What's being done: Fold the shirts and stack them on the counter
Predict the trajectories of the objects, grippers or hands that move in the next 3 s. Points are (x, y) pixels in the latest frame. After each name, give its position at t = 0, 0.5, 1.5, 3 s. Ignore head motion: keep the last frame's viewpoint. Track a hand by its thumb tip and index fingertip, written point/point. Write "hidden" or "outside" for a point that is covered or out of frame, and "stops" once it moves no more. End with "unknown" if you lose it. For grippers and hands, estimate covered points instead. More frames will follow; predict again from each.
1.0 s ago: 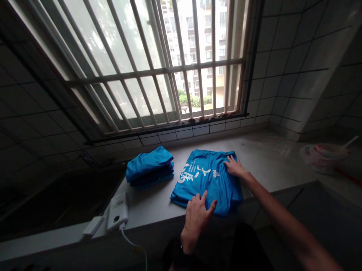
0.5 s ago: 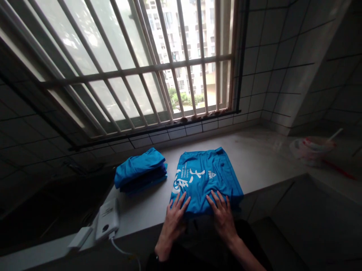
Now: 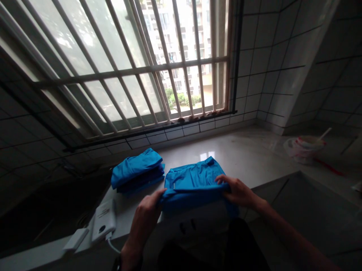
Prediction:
blue T-shirt with white print: (195, 187) (196, 181) (195, 181) (141, 162)
left hand: (161, 199)/(167, 188) (183, 196)/(181, 187) (175, 185)/(178, 174) (135, 163)/(139, 161)
right hand: (225, 189)/(214, 181) (207, 191)/(202, 183) (208, 185)/(204, 184) (211, 176)/(209, 173)

